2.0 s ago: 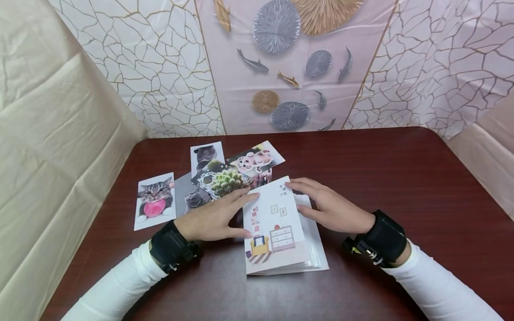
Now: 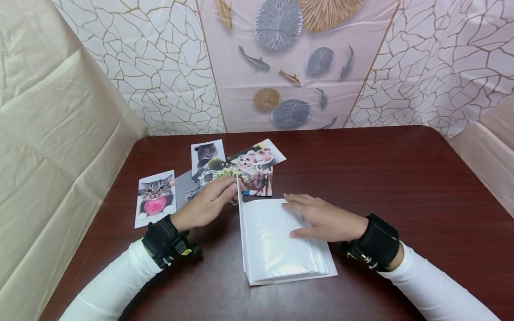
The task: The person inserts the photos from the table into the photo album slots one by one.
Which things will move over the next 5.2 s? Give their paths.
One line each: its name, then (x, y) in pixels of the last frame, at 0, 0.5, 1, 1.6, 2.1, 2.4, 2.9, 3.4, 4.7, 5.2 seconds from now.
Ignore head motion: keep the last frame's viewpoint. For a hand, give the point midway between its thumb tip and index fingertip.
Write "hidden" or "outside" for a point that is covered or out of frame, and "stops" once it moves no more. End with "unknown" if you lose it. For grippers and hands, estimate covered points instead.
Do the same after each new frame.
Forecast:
white photo album: (273, 239) (264, 239) (257, 243) stops
green succulent photo: (222, 177) (222, 177) (222, 177) (222, 177) (222, 177) (222, 177) (222, 177) (224, 181) (222, 165) (233, 165)
left hand: (246, 188) (229, 183) (213, 199) (216, 212) (218, 213) (218, 202) (212, 177) (210, 174) (204, 165) (214, 167)

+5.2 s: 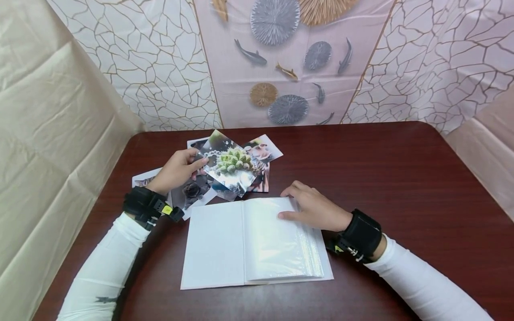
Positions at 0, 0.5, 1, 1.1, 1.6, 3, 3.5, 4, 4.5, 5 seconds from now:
green succulent photo: (229, 161) (235, 163) (238, 166) (240, 164) (248, 161) (251, 170) (251, 171) (253, 172) (254, 174) (257, 176)
left hand: (211, 164) (215, 166) (220, 165) (220, 165) (227, 162) (233, 159) (235, 155) (237, 154) (239, 154) (242, 155)
right hand: (285, 206) (282, 204) (284, 202) (284, 201) (282, 203) (283, 198) (287, 195) (287, 190) stops

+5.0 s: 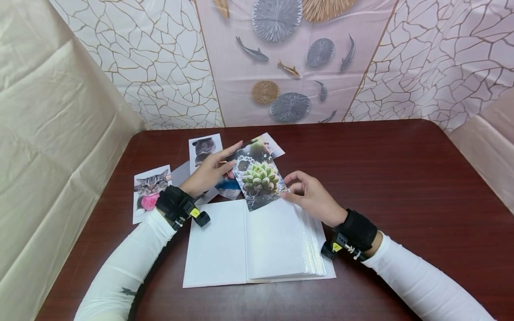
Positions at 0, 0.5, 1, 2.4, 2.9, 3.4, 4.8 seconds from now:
green succulent photo: (259, 175) (259, 175) (261, 176) (263, 178) (263, 178) (264, 180) (267, 186)
left hand: (244, 153) (248, 156) (250, 154) (255, 160) (256, 161) (257, 162) (258, 167)

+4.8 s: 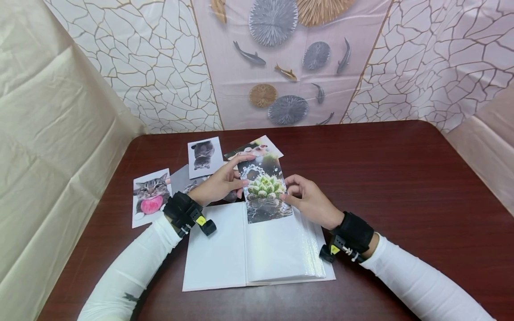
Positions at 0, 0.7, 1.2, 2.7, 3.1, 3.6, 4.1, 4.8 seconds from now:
green succulent photo: (265, 188) (266, 192) (266, 194) (268, 200) (268, 203) (269, 207) (269, 211) (270, 217)
left hand: (257, 169) (258, 173) (259, 174) (260, 178) (260, 180) (260, 182) (261, 184) (262, 188)

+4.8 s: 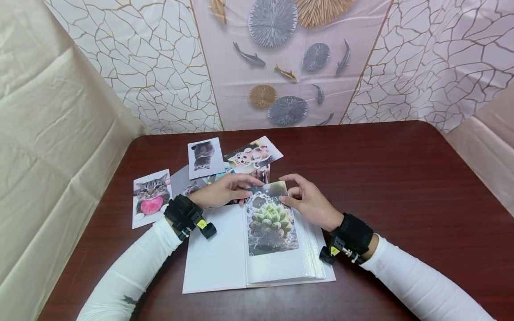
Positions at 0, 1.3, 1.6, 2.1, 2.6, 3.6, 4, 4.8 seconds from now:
green succulent photo: (270, 218) (271, 228) (271, 230) (272, 234) (272, 236) (273, 241) stops
left hand: (262, 189) (263, 195) (263, 195) (264, 198) (265, 199) stops

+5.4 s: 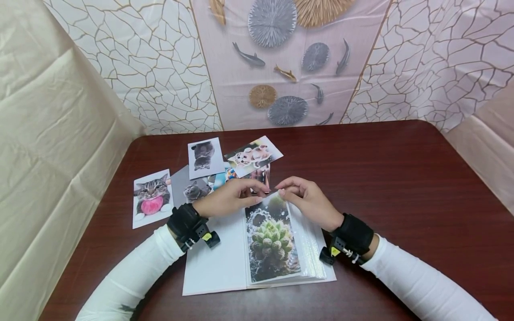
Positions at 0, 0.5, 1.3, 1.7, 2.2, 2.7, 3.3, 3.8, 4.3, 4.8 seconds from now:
green succulent photo: (271, 237) (268, 236) (257, 233) hidden hidden hidden hidden hidden hidden hidden
left hand: (270, 195) (267, 196) (259, 195) (252, 193) (241, 193) (232, 195) (233, 201) (232, 196) (218, 176) (206, 174)
right hand: (283, 191) (282, 189) (278, 202) stops

